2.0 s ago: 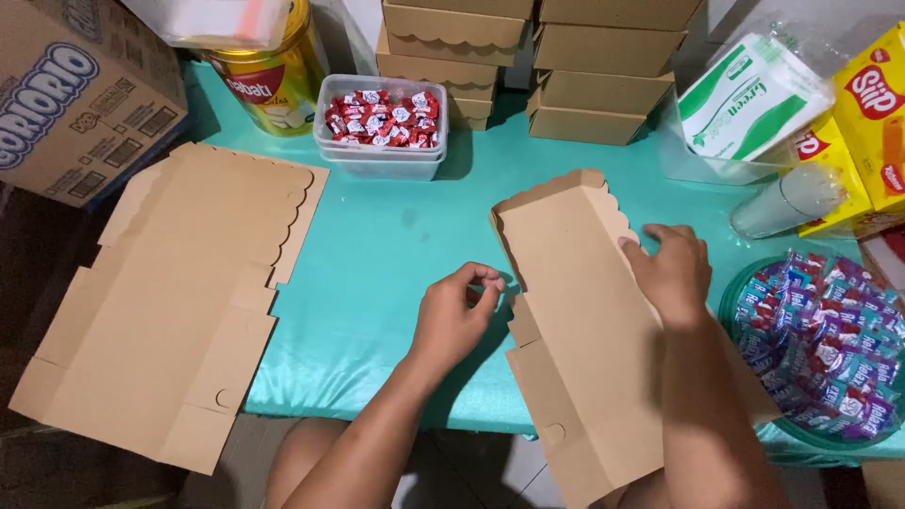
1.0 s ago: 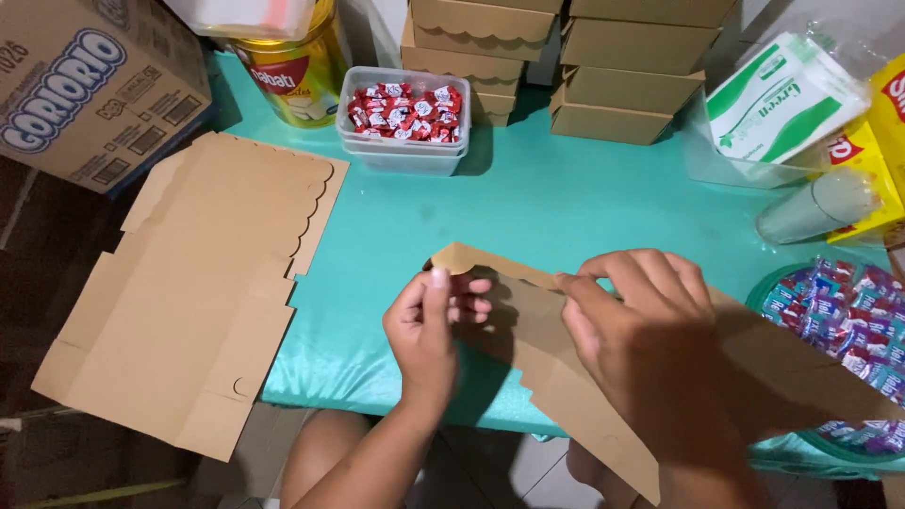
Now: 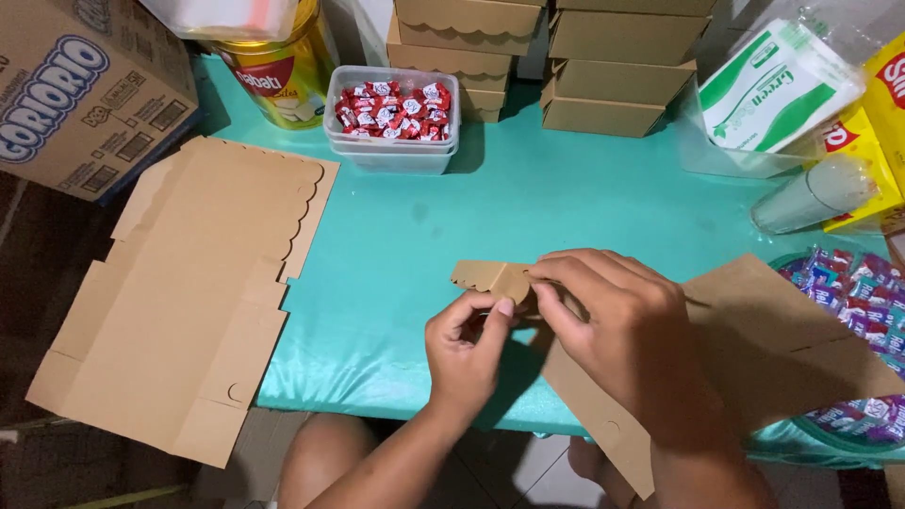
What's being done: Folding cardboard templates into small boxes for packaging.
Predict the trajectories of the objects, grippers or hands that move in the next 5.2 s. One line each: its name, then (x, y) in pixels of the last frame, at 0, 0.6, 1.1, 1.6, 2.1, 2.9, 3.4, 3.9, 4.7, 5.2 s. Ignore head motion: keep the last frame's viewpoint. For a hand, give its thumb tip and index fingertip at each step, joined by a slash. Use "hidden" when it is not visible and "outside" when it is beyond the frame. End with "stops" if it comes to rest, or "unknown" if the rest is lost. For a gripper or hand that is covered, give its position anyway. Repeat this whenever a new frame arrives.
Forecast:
right hand: (547, 297)/(541, 275) (527, 308)/(525, 290) (521, 306)/(521, 289) (521, 309)/(517, 290) stops

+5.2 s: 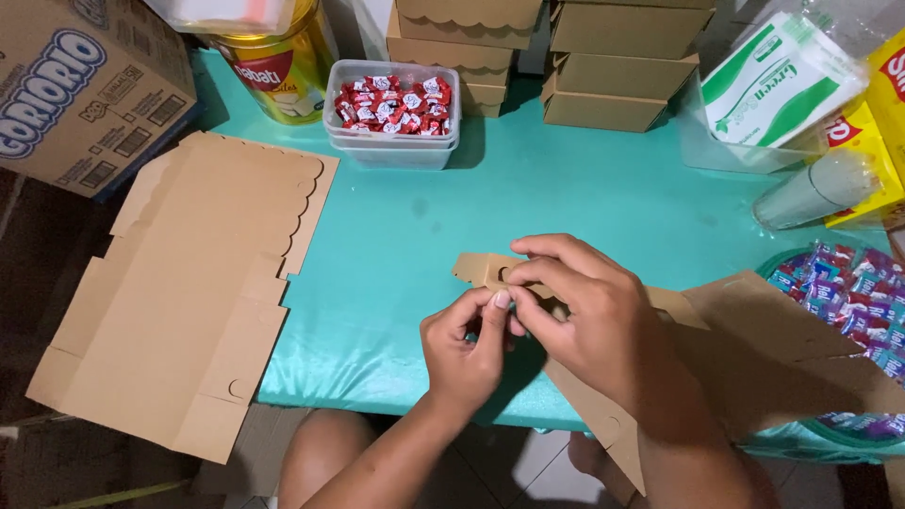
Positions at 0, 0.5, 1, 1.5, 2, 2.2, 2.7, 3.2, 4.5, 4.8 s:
brown cardboard box template: (684, 356) (682, 353) (678, 354) (678, 356) (680, 356) (679, 357) (674, 359) (669, 366) (555, 299) (549, 287)
left hand: (505, 300)/(513, 302) (503, 301)/(509, 306) (494, 301)/(501, 303) (491, 299)/(500, 307) (500, 299)/(511, 306) (496, 299)/(507, 306) (481, 292)/(489, 293) (476, 294)/(491, 296) (481, 271)/(462, 259) (462, 253)/(445, 241)
right hand: (520, 302)/(515, 279) (519, 300)/(515, 283) (508, 297)/(500, 279) (510, 300)/(502, 283) (510, 294)/(505, 278) (513, 294)/(502, 278) (514, 301)/(507, 280) (510, 305)/(507, 286) (627, 217)/(639, 180) (609, 267)/(603, 231)

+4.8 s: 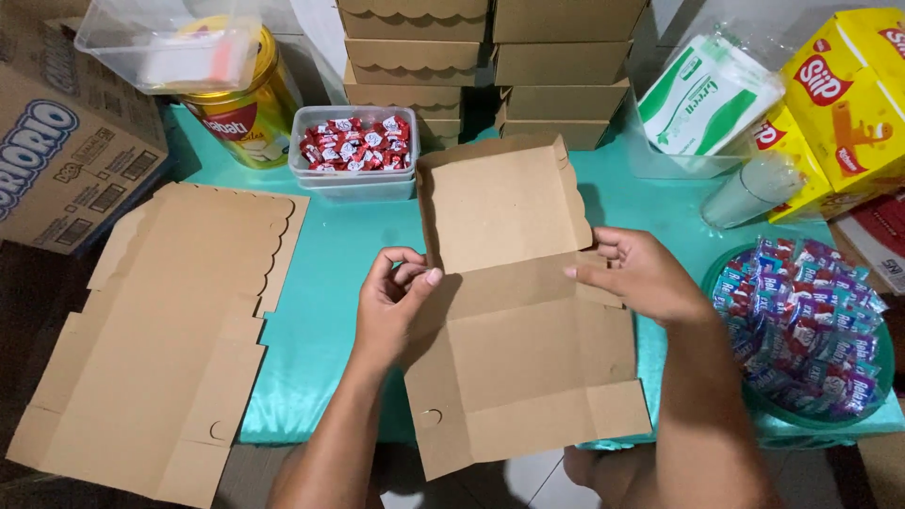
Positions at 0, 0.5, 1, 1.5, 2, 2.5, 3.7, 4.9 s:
brown cardboard box template: (520, 300) (522, 268) (515, 291) (512, 281) (512, 281) (512, 278) (516, 244) (517, 240)
left hand: (434, 274)/(418, 264) (433, 292)/(435, 251) (441, 295)/(421, 244) (415, 372)/(403, 395) (482, 427)/(484, 369) (467, 417)/(467, 377) (465, 325)/(443, 335) (464, 302)/(468, 320)
right hand: (574, 275)/(567, 242) (584, 241)/(587, 216) (583, 257)/(591, 228) (618, 360)/(627, 362) (570, 421)/(567, 383) (588, 408)/(577, 376) (469, 325)/(477, 338) (504, 324)/(502, 326)

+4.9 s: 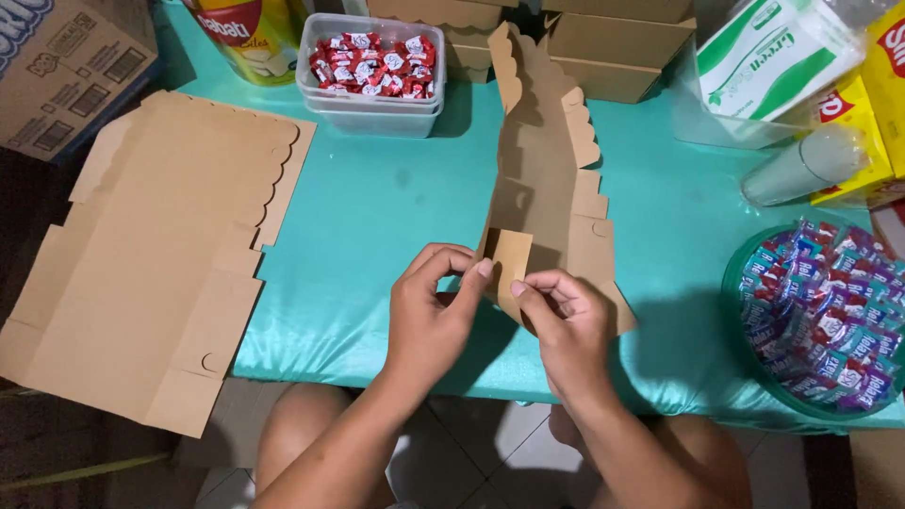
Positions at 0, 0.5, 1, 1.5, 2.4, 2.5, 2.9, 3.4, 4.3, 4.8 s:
brown cardboard box template: (544, 198) (552, 202) (557, 204) (567, 202) (573, 196) (572, 197) (583, 198) (569, 208) (555, 218) (561, 199)
left hand: (478, 262)/(481, 283) (484, 269)/(490, 278) (491, 271)/(494, 274) (486, 271)/(488, 279) (497, 286)/(503, 291) (495, 287)/(501, 292) (496, 293)/(508, 292) (498, 295)/(479, 294) (442, 298)/(427, 306) (484, 307)/(466, 322)
right hand: (517, 290)/(515, 292) (512, 288)/(509, 290) (518, 284)/(515, 283) (509, 288)/(513, 272) (510, 297)/(513, 293) (516, 292)/(514, 290) (504, 298)/(507, 297) (508, 288)/(488, 294) (658, 292)/(673, 330) (650, 264)/(658, 259)

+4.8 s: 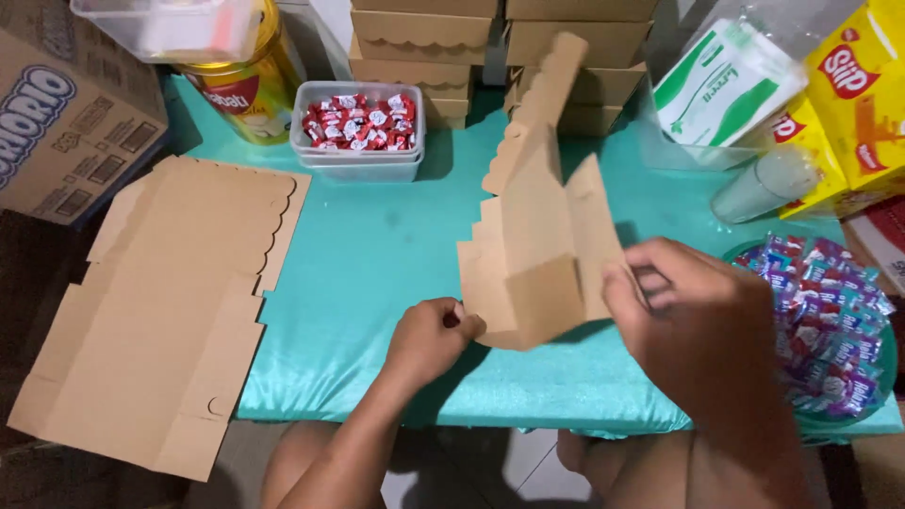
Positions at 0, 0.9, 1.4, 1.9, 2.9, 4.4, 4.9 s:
brown cardboard box template: (537, 219) (527, 203) (504, 212) (505, 210) (493, 217) stops
left hand: (475, 326)/(459, 342) (527, 342)/(528, 353) (514, 317)/(517, 332) (509, 320)/(510, 338) (497, 312)/(505, 331) (503, 319)/(502, 331) (492, 312)/(502, 320)
right hand: (619, 277)/(625, 273) (582, 277)/(596, 284) (546, 319)/(549, 319) (539, 320)/(545, 322) (519, 326)/(526, 319) (510, 341)/(520, 312) (511, 340)/(524, 312)

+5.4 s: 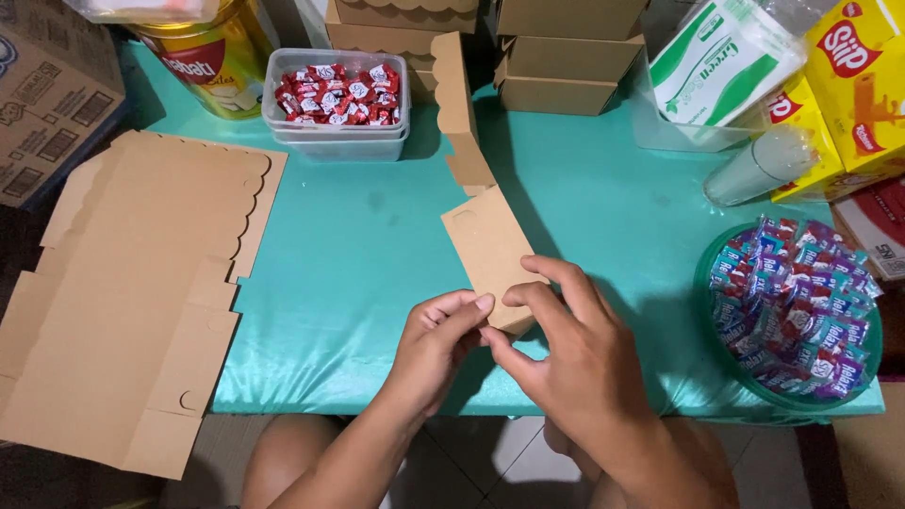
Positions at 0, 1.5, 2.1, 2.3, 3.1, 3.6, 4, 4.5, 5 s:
brown cardboard box template: (482, 206) (509, 219) (514, 263) (513, 262) (513, 262) (512, 266) (522, 239) (550, 230) (542, 225)
left hand: (481, 303)/(492, 321) (447, 254)/(420, 230) (435, 276)/(408, 275) (421, 249)/(420, 249) (449, 255)/(453, 251) (442, 290)/(436, 309) (461, 282)/(459, 296) (470, 277)/(473, 280) (466, 279)/(475, 280)
right hand: (501, 335)/(512, 304) (569, 268)/(582, 251) (604, 262)/(602, 256) (599, 242)/(595, 240) (551, 263)/(552, 248) (447, 245)/(461, 248) (488, 241)/(488, 247) (505, 273)/(501, 261) (506, 270)/(498, 262)

